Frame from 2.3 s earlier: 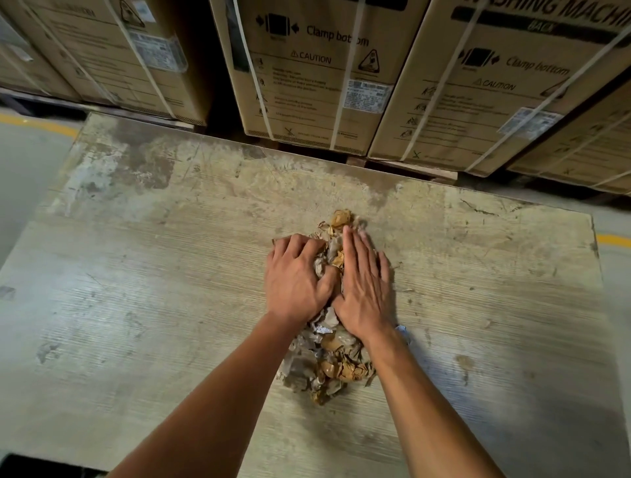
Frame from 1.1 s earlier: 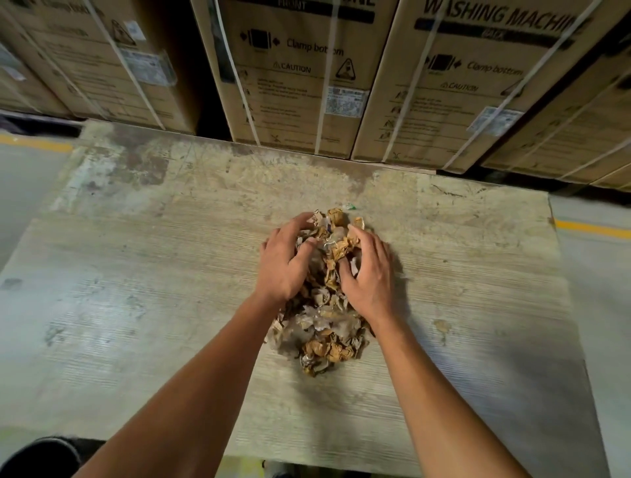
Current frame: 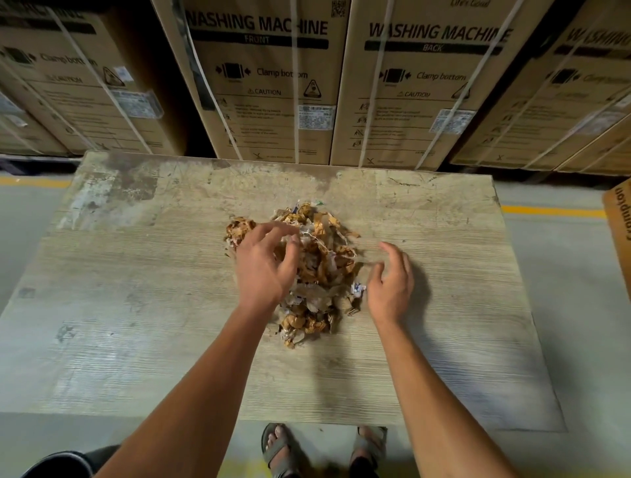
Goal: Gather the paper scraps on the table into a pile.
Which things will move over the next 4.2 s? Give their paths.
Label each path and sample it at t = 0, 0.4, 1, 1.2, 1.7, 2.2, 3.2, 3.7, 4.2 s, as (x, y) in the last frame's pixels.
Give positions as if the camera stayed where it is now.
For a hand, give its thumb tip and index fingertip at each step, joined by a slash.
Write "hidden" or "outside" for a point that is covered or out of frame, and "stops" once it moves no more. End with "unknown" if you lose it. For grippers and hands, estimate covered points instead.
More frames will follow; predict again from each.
pile of brown paper scraps: (308, 271) (329, 276) (317, 268) (309, 262) (294, 268) (287, 275) (291, 281) (296, 304) (293, 290)
left hand: (291, 236)/(297, 233) (311, 250)/(309, 241) (303, 241)/(297, 227) (264, 215)/(258, 204) (249, 219)/(255, 211) (236, 241)/(244, 230) (271, 315)/(253, 296) (262, 244)/(257, 226) (297, 238)/(297, 231)
right hand: (378, 263)/(381, 244) (390, 275)/(410, 260) (366, 235)/(361, 225) (353, 206)/(346, 197) (319, 206)/(306, 204) (351, 224)/(342, 212) (336, 307)/(351, 289) (333, 243)/(342, 221) (313, 236)/(305, 230)

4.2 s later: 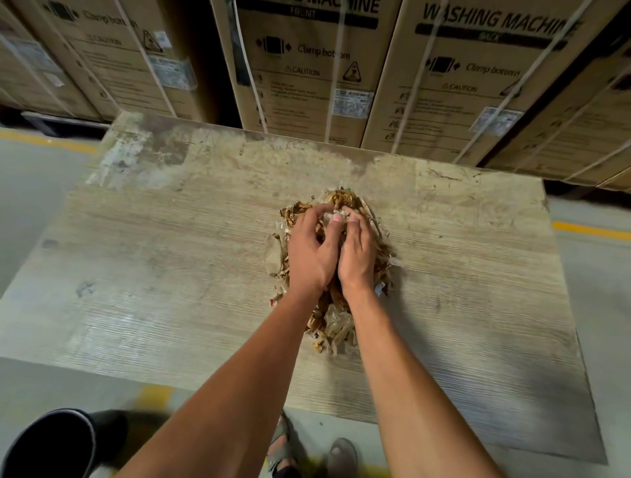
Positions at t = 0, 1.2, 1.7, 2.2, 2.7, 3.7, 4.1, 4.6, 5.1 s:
pile of brown paper scraps: (332, 268) (324, 240) (335, 239) (345, 247) stops
handful of crumpled paper and tape scraps: hidden hidden hidden (334, 219) (337, 222) (343, 214) (343, 211) (339, 212) (335, 205)
left hand: (334, 216)/(333, 211) (334, 214)/(339, 198) (332, 198)/(328, 213) (324, 169)/(315, 199) (304, 173)/(314, 187) (337, 179)/(346, 194) (362, 188)/(354, 186) (350, 184)/(320, 191) (316, 175)/(319, 180)
right hand: (350, 218)/(340, 212) (349, 210)/(339, 199) (356, 201)/(340, 193) (373, 197)/(351, 186) (380, 196)/(357, 192) (341, 193)/(345, 199) (364, 190)/(340, 186) (358, 183)/(349, 179) (390, 184)/(362, 190)

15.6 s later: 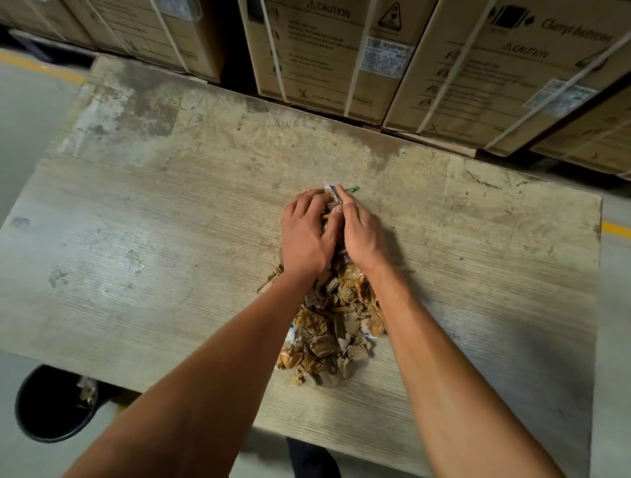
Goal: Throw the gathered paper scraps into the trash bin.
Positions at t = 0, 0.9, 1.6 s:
left hand: (334, 207)/(328, 199) (324, 217)/(330, 201) (339, 208)/(332, 188)
right hand: (345, 196)/(335, 182) (355, 204)/(366, 188) (354, 209)/(338, 204)

